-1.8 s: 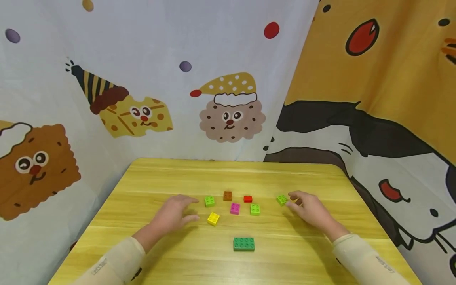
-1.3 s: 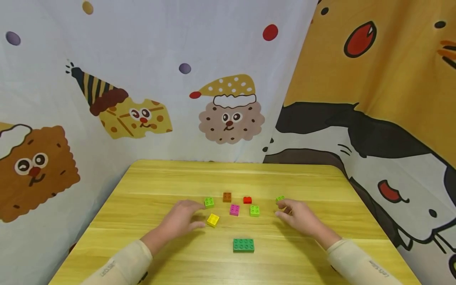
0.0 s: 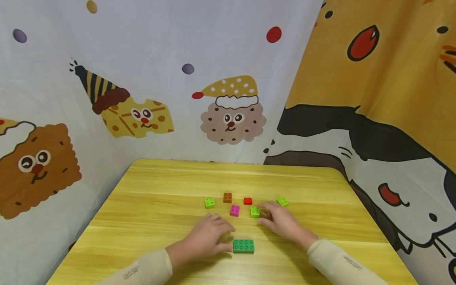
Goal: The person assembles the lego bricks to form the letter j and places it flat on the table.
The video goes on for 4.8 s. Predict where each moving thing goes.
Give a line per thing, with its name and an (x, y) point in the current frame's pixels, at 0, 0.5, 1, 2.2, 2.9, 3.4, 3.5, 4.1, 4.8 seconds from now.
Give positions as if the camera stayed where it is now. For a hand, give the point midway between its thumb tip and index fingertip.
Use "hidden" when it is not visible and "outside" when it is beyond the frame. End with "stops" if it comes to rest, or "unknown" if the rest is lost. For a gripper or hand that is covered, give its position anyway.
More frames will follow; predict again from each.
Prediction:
lime green 2x2 lego brick: (255, 211) (255, 212) (255, 212) (254, 212) (254, 224) (255, 233) (256, 236) (253, 242) (253, 244)
left hand: (235, 241) (245, 252) stops
right hand: (259, 214) (254, 214) (252, 213) (251, 214) (250, 225) (251, 236) (252, 239) (250, 248) (250, 251)

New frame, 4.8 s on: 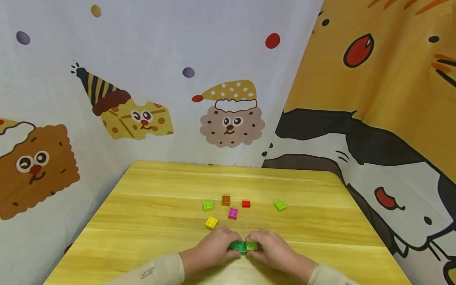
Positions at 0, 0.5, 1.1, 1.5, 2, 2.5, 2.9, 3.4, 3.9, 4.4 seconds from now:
lime green 2x2 lego brick: (252, 246) (252, 244) (252, 237) stops
left hand: (243, 253) (243, 252) (242, 246) (238, 244) (220, 227) (210, 223) (212, 226) (213, 227) (214, 229) (217, 229)
right hand: (249, 253) (249, 251) (249, 244) stops

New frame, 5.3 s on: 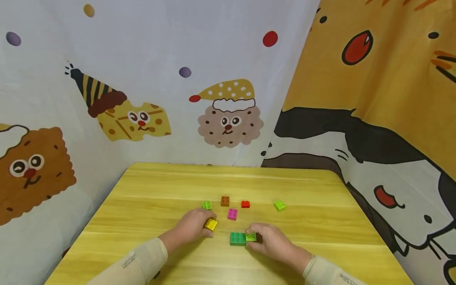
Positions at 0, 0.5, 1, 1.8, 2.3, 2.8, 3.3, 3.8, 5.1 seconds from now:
yellow 2x2 lego brick: (211, 225) (211, 224) (211, 225) (229, 233) stops
left hand: (216, 229) (216, 228) (216, 230) (237, 237) stops
right hand: (248, 243) (248, 242) (248, 243) (248, 242) (248, 242) (248, 242) (247, 243) (248, 243) (273, 212)

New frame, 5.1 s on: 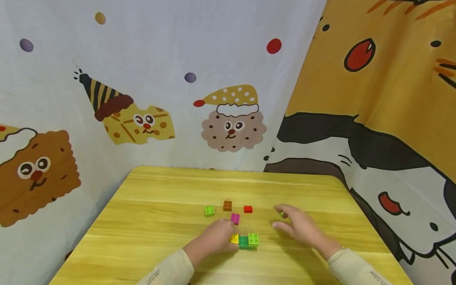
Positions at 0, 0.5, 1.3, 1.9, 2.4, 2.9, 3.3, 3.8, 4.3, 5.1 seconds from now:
lime green 2x2 lego brick: (283, 213) (283, 213) (282, 211) (280, 212) (278, 212) (276, 213) (268, 217) (259, 221) (257, 225) (255, 229)
right hand: (276, 217) (288, 210) (284, 212) (281, 214) (277, 213) (276, 216) (267, 219) (257, 225) (255, 228) (253, 233)

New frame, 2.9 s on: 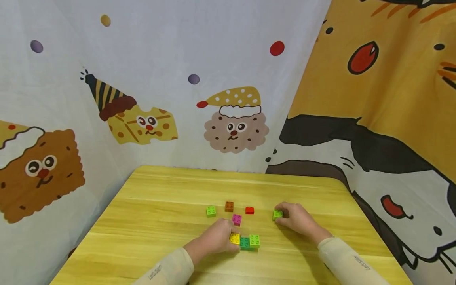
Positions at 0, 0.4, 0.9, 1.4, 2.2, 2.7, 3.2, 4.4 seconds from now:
lime green 2x2 lego brick: (278, 215) (269, 218) (260, 222) (258, 226) (256, 230) (256, 235) (255, 236) (254, 239)
right hand: (277, 217) (268, 221) (259, 226) (256, 228) (254, 234) (254, 239) stops

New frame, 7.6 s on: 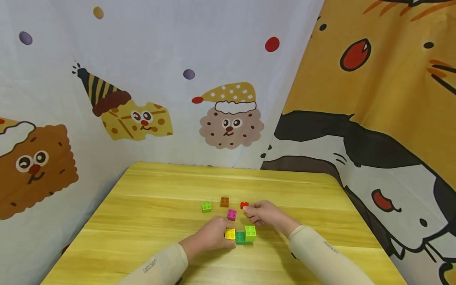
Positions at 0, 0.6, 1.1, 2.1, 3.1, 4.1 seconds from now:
magenta 2x2 lego brick: (232, 215) (232, 215) (243, 215) (262, 217) (252, 227) (251, 228)
right hand: (246, 212) (236, 213) (243, 212) (259, 224) (249, 232) (256, 220)

